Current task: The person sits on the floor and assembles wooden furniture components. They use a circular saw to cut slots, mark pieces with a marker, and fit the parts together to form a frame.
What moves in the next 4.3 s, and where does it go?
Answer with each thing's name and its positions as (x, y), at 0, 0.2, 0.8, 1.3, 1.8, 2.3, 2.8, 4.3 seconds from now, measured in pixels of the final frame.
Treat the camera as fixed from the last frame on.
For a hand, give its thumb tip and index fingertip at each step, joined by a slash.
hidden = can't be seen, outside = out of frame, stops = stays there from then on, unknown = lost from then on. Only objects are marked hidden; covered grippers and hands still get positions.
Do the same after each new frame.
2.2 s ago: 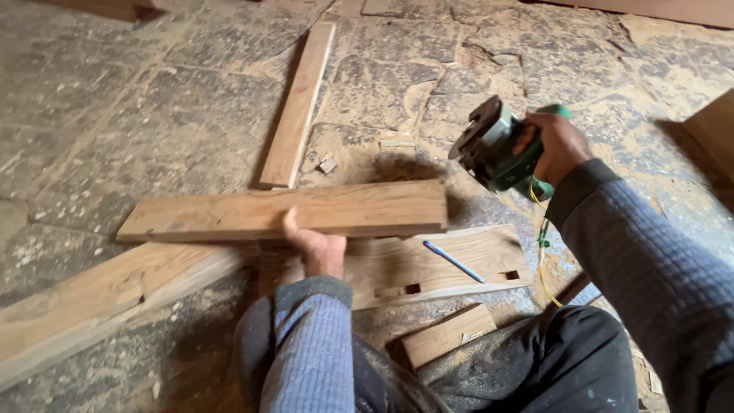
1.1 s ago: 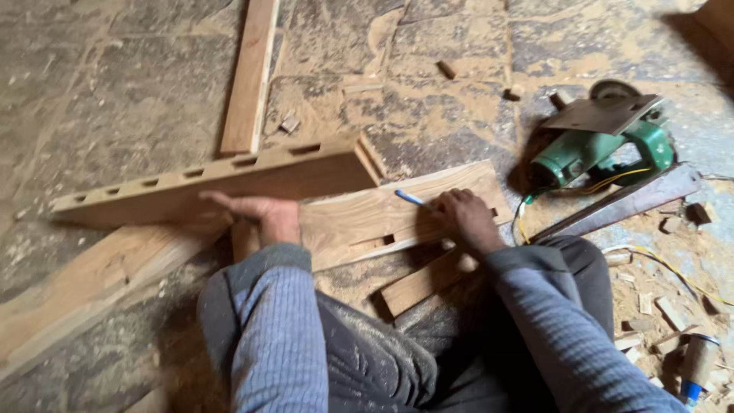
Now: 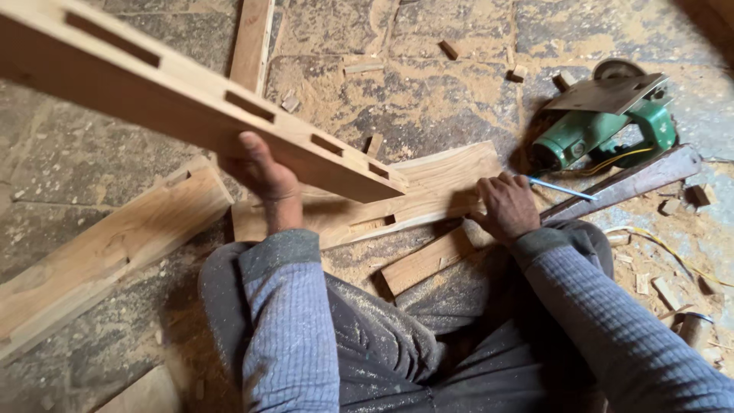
wide slotted plank with tenon: (189, 106) (203, 103) (263, 68) (299, 67) (335, 79) (341, 103) (340, 88) (339, 84)
curved board with mortise holes: (373, 204) (378, 200) (371, 197) (389, 188) (393, 182) (383, 171) (386, 171) (374, 174)
left hand: (249, 138)/(236, 121) (278, 139)/(257, 114) (271, 78)/(253, 60) (306, 45)/(296, 56) (346, 29)/(326, 52) (354, 75)/(337, 101) (344, 129)/(320, 155) (350, 156)/(321, 156)
right hand: (464, 217)/(480, 193) (465, 220)/(483, 195) (459, 201)/(493, 189) (460, 205)/(486, 186) (460, 199)/(488, 181) (462, 190)/(494, 189) (452, 151)/(480, 162) (391, 203)/(423, 189)

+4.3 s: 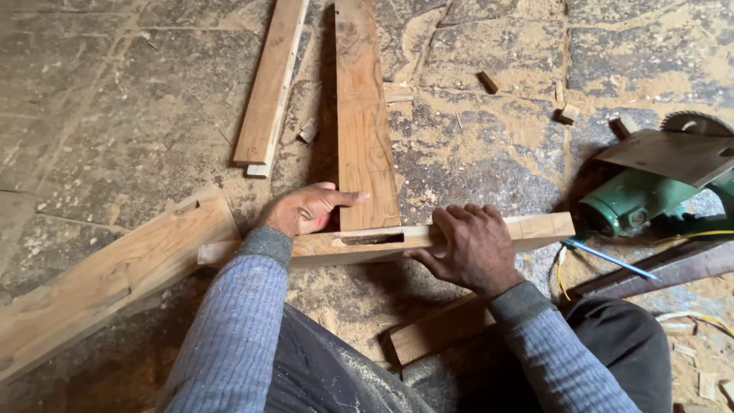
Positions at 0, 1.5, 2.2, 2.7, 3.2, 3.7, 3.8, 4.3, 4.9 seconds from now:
wide slotted plank with tenon: (362, 115) (367, 150) (362, 151) (360, 151) (363, 146) (361, 160) stops
curved board with mortise holes: (388, 242) (398, 253) (394, 265) (391, 266) stops
left hand: (367, 198)/(339, 187) (393, 167)/(334, 154) (394, 178)/(324, 140) (398, 178)/(326, 132) (393, 186)/(334, 149) (393, 191)/(328, 149) (393, 193)/(329, 149) (393, 190)/(335, 151) (390, 192)/(322, 148)
right hand: (409, 255)/(447, 241) (411, 263)/(443, 243) (413, 274)/(442, 248) (414, 276)/(446, 254) (420, 276)/(440, 262) (427, 284)/(438, 264) (426, 289)/(438, 266) (423, 290)/(438, 267) (430, 275)/(438, 257)

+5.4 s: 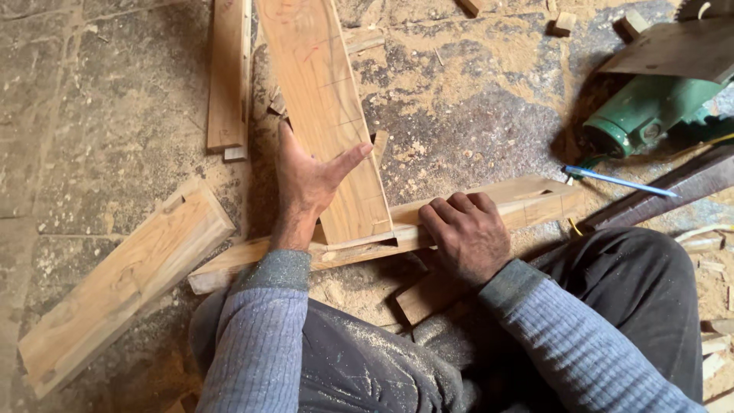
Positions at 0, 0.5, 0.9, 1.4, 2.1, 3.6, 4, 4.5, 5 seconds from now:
wide slotted plank with tenon: (321, 109) (318, 110) (321, 114) (324, 125) (317, 108) hidden (303, 102) stops
curved board with mortise holes: (388, 233) (387, 234) (388, 233) (390, 228) (383, 208) (378, 205) stops
red marker with black barrel: hidden hidden hidden hidden hidden outside outside (608, 301) hidden
red marker cap: hidden hidden hidden hidden hidden hidden outside (527, 280) (497, 304)
left hand: (368, 150)/(301, 114) (365, 148)/(294, 116) (367, 147)/(308, 112) (361, 143)/(294, 112) (350, 122)/(297, 130) unknown
right hand: (427, 227)/(432, 213) (421, 234)/(430, 214) (427, 228)/(428, 213) (419, 231)/(432, 215) (393, 225)/(433, 189) outside outside/(731, 352) (573, 270)/(574, 291) unknown

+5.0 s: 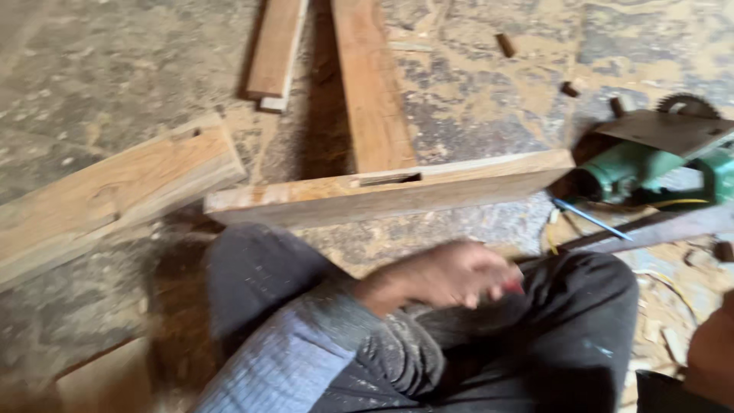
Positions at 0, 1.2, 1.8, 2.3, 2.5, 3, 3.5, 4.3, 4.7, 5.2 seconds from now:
red marker with black barrel: hidden (425, 153) (432, 145) (446, 157) (440, 168) (439, 167) (439, 170) (439, 172) (459, 165) (523, 183)
red marker cap: (512, 286) (290, 73) (314, 66) (316, 67) (322, 65) (323, 66) (322, 68) (328, 75) (348, 79) (427, 156)
left hand: (518, 274)/(506, 296) (272, 65)/(303, 80) (297, 63)/(327, 78) (301, 67)/(329, 83) (305, 66)/(334, 84) (307, 68)/(336, 87) (306, 69)/(332, 83) (314, 75)/(340, 94) (338, 81)/(355, 96) (425, 170)/(432, 153)

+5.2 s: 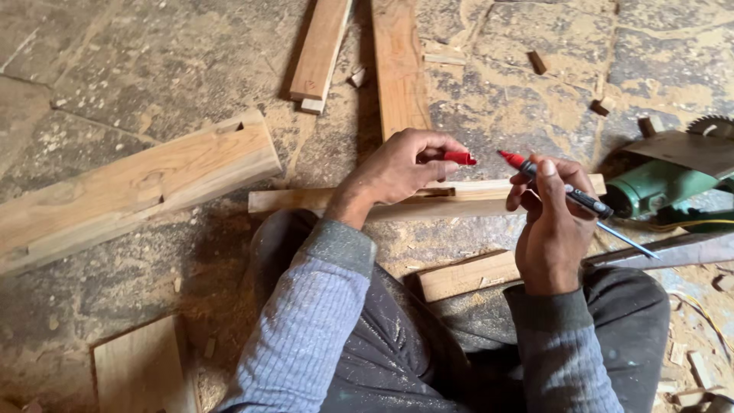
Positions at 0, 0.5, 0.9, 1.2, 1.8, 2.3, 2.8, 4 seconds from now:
wide slotted plank with tenon: (399, 69) (399, 69) (399, 69) (399, 69) (399, 69) (405, 60) (429, 14) (486, 50)
red marker with black barrel: (556, 185) (562, 206) (558, 212) (550, 250) (548, 257) (603, 237) (605, 238) (576, 201)
red marker cap: (459, 157) (476, 188) (480, 193) (499, 222) (507, 234) (566, 207) (565, 207) hidden
left hand: (457, 170)/(464, 155) (470, 206)/(479, 189) (476, 210)/(484, 197) (497, 233)/(497, 227) (515, 234)/(512, 231) (408, 194)/(393, 112) (431, 147)/(421, 83) (432, 247)/(429, 163)
right hand: (549, 163)/(536, 168) (553, 180)/(540, 205) (549, 187)/(537, 213) (561, 230)/(519, 224) (563, 239)/(521, 246) (618, 216)/(573, 206) (618, 215)/(574, 203) (573, 183)/(575, 184)

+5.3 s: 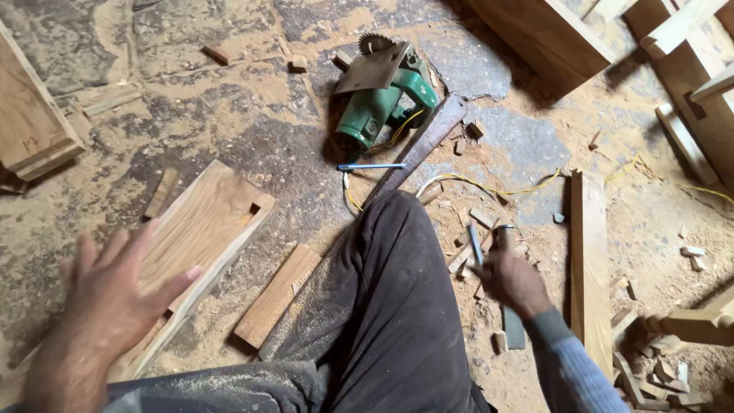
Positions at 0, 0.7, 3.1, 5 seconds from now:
blue pen: (370, 166) (370, 166) (370, 166) (330, 166)
left hand: (196, 279)/(149, 229) (182, 300)/(137, 259) unknown
right hand: (468, 264)/(487, 282) (434, 250)/(427, 249) (388, 218)/(400, 212) (316, 168)/(308, 172)

